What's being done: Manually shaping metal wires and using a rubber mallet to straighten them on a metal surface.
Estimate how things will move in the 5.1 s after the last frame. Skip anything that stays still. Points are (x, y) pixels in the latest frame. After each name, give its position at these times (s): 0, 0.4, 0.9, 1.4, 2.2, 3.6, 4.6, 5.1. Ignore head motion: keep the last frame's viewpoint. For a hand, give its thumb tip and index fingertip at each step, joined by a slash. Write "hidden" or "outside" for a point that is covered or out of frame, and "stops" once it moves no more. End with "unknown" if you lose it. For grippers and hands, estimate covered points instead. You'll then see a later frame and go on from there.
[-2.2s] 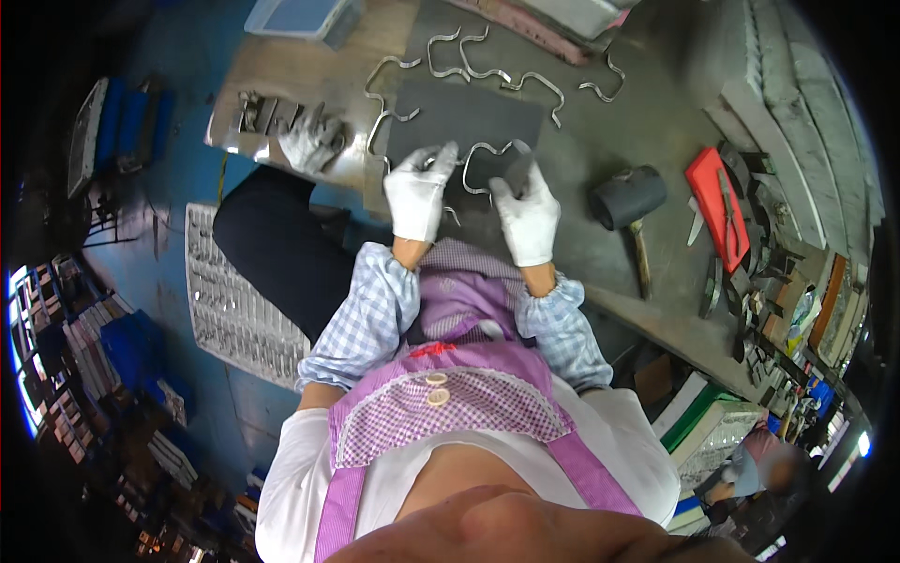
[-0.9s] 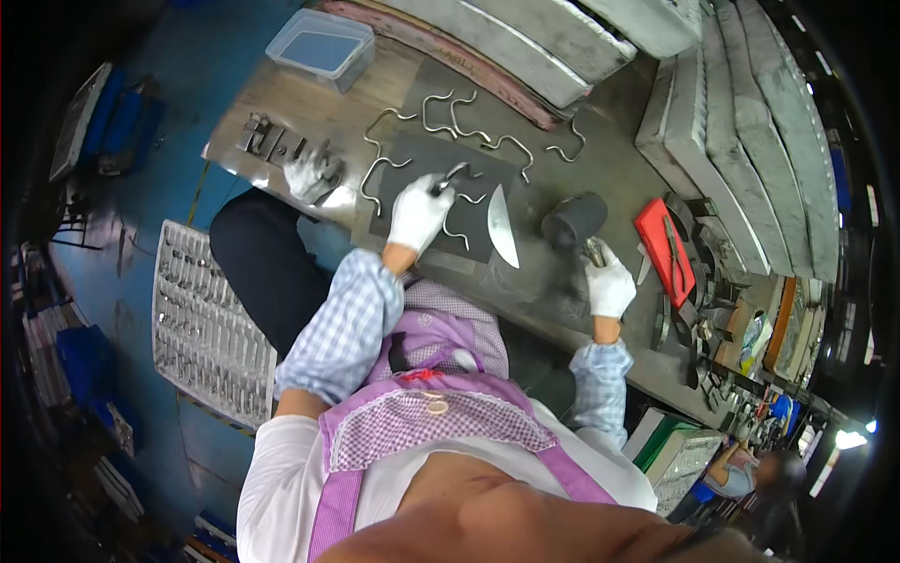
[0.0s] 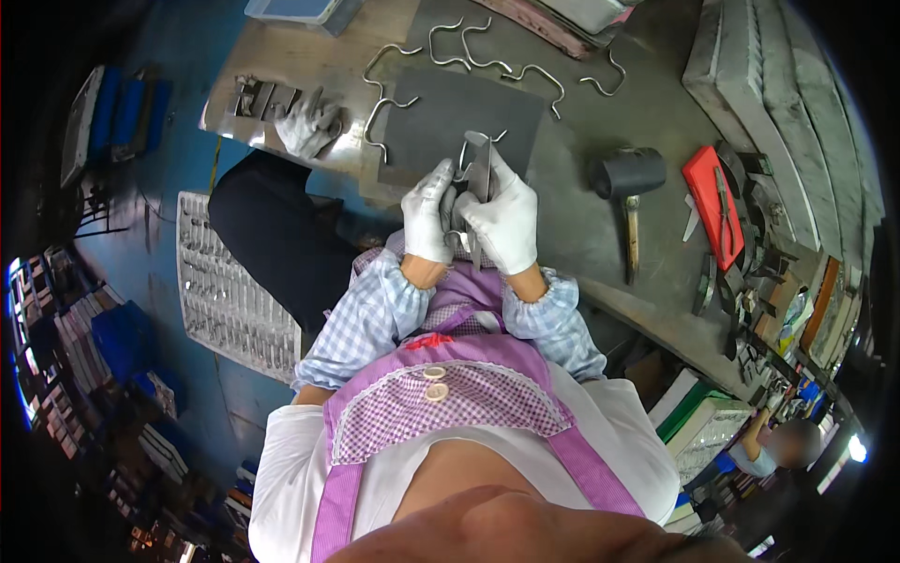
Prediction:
black rubber mallet: (630, 180) (630, 180) (622, 172) (453, 129) (627, 173) (625, 170) (635, 167) (635, 167)
half-moon metal gauge plate: (478, 190) (521, 177) (526, 179) (526, 179) (519, 164) (534, 182) (536, 166) (490, 191)
bent metal handle: (456, 211) (441, 157) (428, 152) stops
bent metal handle: (373, 120) (373, 120) (400, 113) (399, 129) (435, 181) (360, 122) (487, 193) (464, 215)
left hand: (442, 164)/(452, 166) (448, 135)/(437, 127) (396, 129)/(374, 124) (416, 129)/(402, 133) (431, 137)/(444, 156) (381, 124)/(379, 128) (474, 153)/(502, 180) (455, 176)/(467, 169)
right hand: (468, 194)/(480, 142) (514, 174)/(535, 147) (613, 185)/(597, 184) (517, 178)/(519, 164) (501, 183)/(527, 149) (617, 201)/(642, 194) (527, 178)/(556, 147) (481, 191)/(509, 139)

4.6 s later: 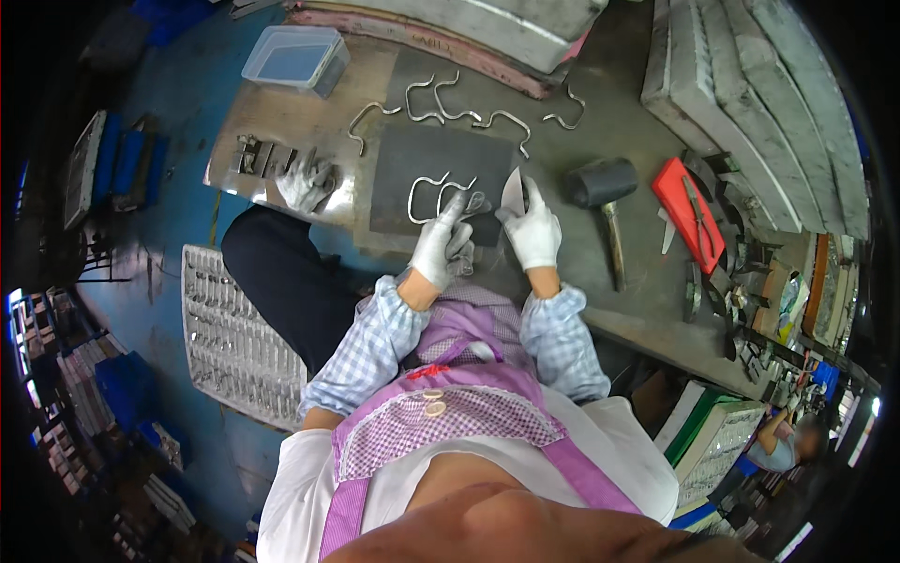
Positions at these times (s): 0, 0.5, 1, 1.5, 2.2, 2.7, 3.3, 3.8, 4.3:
black rubber mallet: (603, 189) (603, 189) (603, 189) (603, 189) (605, 182) (626, 61) (609, 197) stops
half-moon metal gauge plate: (512, 200) (468, 225) (455, 239) (497, 205) (497, 205) (497, 205) (494, 190) (456, 223) (512, 181)
bent metal handle: (467, 228) (448, 249) (438, 256) (375, 189) stops
bent metal handle: (361, 114) (361, 114) (361, 114) (361, 114) (353, 122) (398, 137) (459, 209) (439, 245) (383, 188)
left hand: (452, 193)/(480, 215) (438, 216)/(448, 209) (427, 221)/(436, 215) (389, 145)/(373, 144) (348, 126)/(350, 116) (399, 141)/(388, 141) (446, 176)/(472, 194) (432, 207)/(440, 203) (381, 195)/(381, 182)
right hand: (505, 212)/(529, 180) (460, 226)/(481, 177) (441, 240)/(448, 189) (527, 209)/(540, 182) (598, 216)/(623, 198) (499, 133)/(503, 120) (488, 201)/(518, 169) (449, 221)/(461, 172) (477, 210)/(488, 181)

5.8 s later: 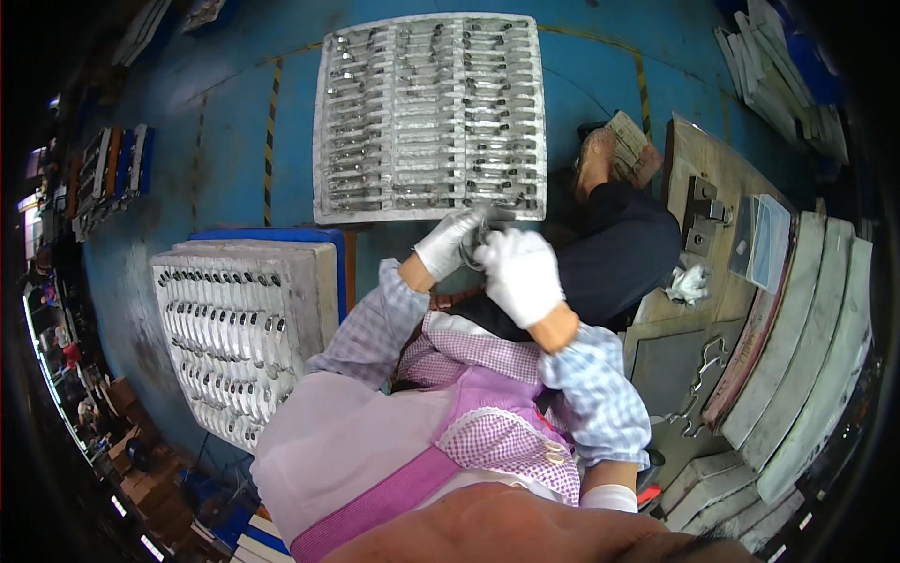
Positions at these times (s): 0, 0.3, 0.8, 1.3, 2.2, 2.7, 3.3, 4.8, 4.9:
black rubber mallet: (644, 472) (644, 472) (644, 472) (644, 472) (649, 468) (646, 428) (638, 469) (674, 452) (709, 467)
bent metal handle: (485, 232) (426, 175) (386, 160) hidden hidden hidden hidden hidden hidden
bent metal handle: (485, 232) (426, 175) (386, 160) hidden hidden hidden hidden hidden hidden
bent metal handle: (485, 232) (426, 174) (387, 160) hidden hidden hidden hidden hidden hidden
bent metal handle: (485, 232) (426, 175) (386, 160) hidden hidden hidden hidden hidden hidden
bent metal handle: (702, 363) (702, 363) (702, 363) (702, 363) (697, 376) (657, 363) (639, 410) (664, 383) (664, 383)
bent metal handle: (702, 381) (702, 381) (702, 381) (702, 381) (702, 381) (702, 381) (702, 381) (690, 376) (682, 357)
left hand: (477, 204)/(500, 216) (435, 177)/(420, 168) (402, 158)/(396, 149) (662, 203)/(664, 186) (703, 374)/(701, 353) (658, 365)/(652, 351) (661, 400)/(640, 411) (691, 363)/(688, 348) (677, 349)/(667, 334)
right hand: (498, 266)/(490, 258) (507, 256)/(493, 237) (614, 344)/(613, 326) (618, 410)/(627, 398) (647, 460)/(643, 455) (637, 450)/(644, 447) (637, 404)/(660, 413) (662, 468)/(660, 463) (696, 475)/(692, 463)

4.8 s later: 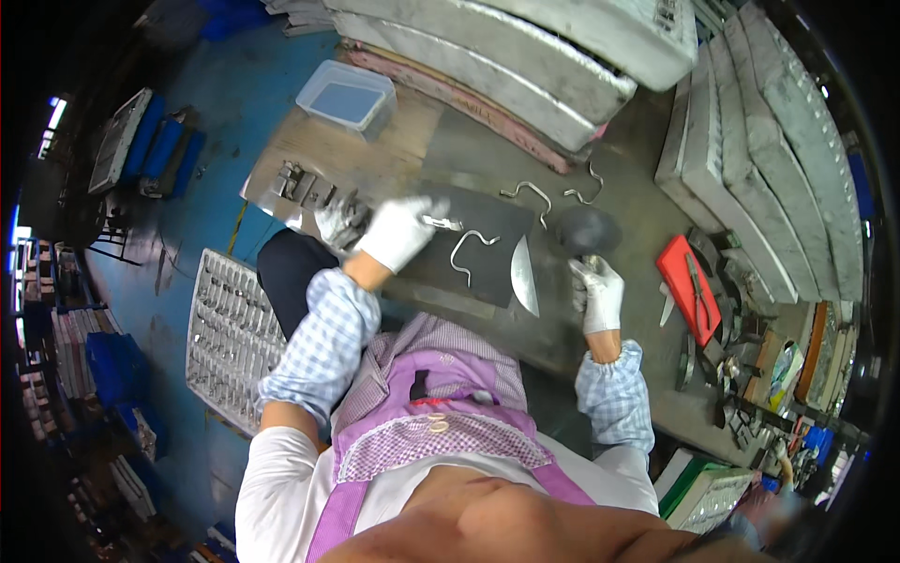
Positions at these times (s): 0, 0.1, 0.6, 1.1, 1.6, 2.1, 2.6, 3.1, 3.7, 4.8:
black rubber mallet: (586, 234) (592, 193) (630, 271) (630, 271) (630, 271) (632, 279) (643, 104) (610, 265) (614, 277) (612, 259)
half-moon metal gauge plate: (523, 274) (523, 274) (523, 274) (494, 277) (509, 274) (513, 279) (513, 279) (513, 279) (483, 279) (518, 274)
bent metal handle: (440, 222) (432, 223) (448, 244) (471, 301) (432, 241) (425, 244) (417, 247) stops
bent metal handle: (536, 190) (536, 190) (536, 190) (536, 190) (536, 190) (530, 180) (426, 201) (421, 217) (462, 301) (477, 218)
left hand: (440, 211)/(426, 212) (432, 222)/(420, 229) (458, 234)/(454, 254) (465, 269)/(472, 269) (445, 222)/(436, 215) (527, 184)/(521, 175) (428, 205)/(418, 200) (433, 201)/(438, 225) (457, 266)/(466, 267) (467, 235)/(461, 223)
right hand: (588, 264)/(587, 261) (575, 230)/(561, 232) (590, 287)/(602, 267) (487, 281)/(511, 241) (515, 279)/(530, 253) (615, 323)/(643, 314) (618, 187)/(570, 192) (590, 295)/(600, 283) (475, 282)/(491, 245) (611, 260)/(589, 263)

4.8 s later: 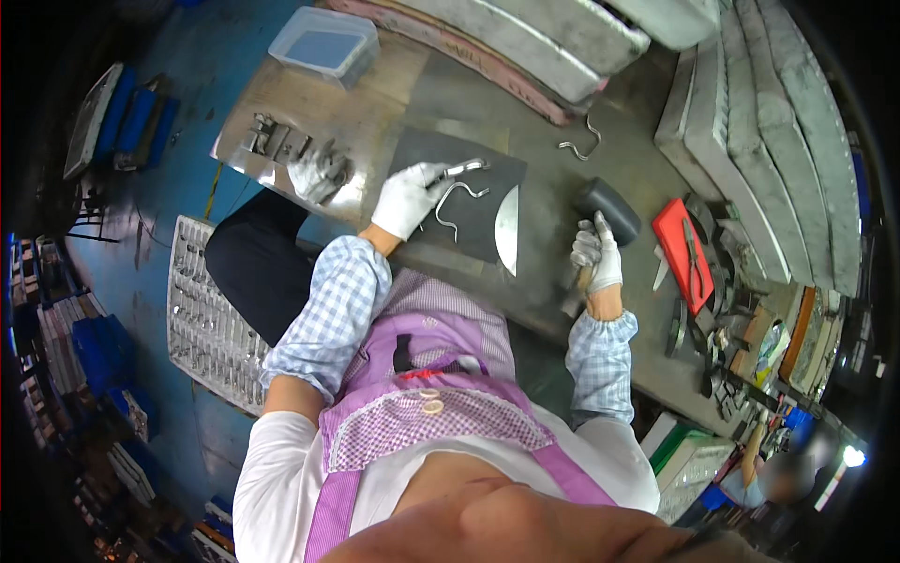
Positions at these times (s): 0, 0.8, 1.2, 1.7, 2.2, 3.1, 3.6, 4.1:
black rubber mallet: (607, 215) (596, 219) (596, 219) (596, 219) (582, 220) (527, 193) (596, 210) (596, 210)
half-moon metal gauge plate: (506, 228) (502, 218) (472, 232) (504, 232) (504, 232) (504, 232) (503, 214) (465, 239)
bent metal handle: (463, 167) (467, 228) (454, 256) (431, 188) (422, 190) (398, 196) stops
bent metal handle: (595, 145) (595, 145) (595, 145) (595, 145) (585, 140) (388, 150) (471, 235) (451, 253)
left hand: (451, 186)/(445, 173) (454, 199)/(478, 217) (434, 214)/(442, 228) (435, 169)/(419, 168) (565, 159)/(553, 145) (402, 155)/(389, 159) (462, 206)/(484, 222) (440, 219)/(448, 221)
right hand: (606, 216)/(582, 218) (492, 237)/(522, 208) (463, 237)/(485, 193) (535, 238)/(555, 214) (567, 251)/(594, 242) (558, 215)/(566, 209) (489, 230)/(520, 198) (456, 248)/(469, 196)

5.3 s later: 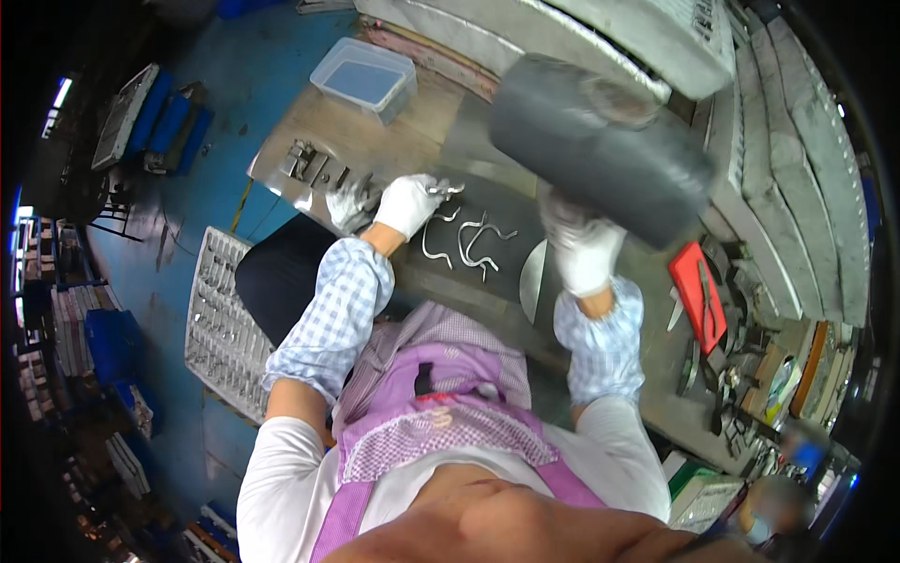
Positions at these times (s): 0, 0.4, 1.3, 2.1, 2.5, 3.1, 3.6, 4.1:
black rubber mallet: (600, 152) (601, 239) (607, 247) stops
half-moon metal gauge plate: (533, 280) (533, 280) (490, 282) (493, 304) (494, 314) hidden hidden hidden
bent metal handle: (471, 245) (471, 245) (471, 245) (477, 248) (453, 264) (274, 334) (263, 343) (243, 355)
bent metal handle: (461, 239) (461, 239) (461, 239) (459, 258) (420, 278) (238, 357) (249, 351) (236, 358)
bent metal handle: (425, 236) (425, 236) (425, 236) (301, 303) (238, 358) (238, 381) hidden hidden
bent metal handle: (446, 189) (448, 218) (469, 295) (330, 284) (248, 352) (253, 373) hidden hidden
left hand: (440, 188)/(430, 193) (451, 203)/(459, 228) (463, 260)/(468, 258) (344, 287)/(334, 272) (254, 355)/(248, 354) (265, 359)/(266, 357) (257, 344)/(258, 348) (244, 339)/(241, 340)
right hand: (545, 209)/(540, 208) (583, 278)/(599, 263) (476, 283)/(495, 241) (487, 272)/(480, 261) (471, 269)/(457, 277) (283, 338)/(270, 346) (260, 321)/(242, 326) (455, 208)/(442, 188)

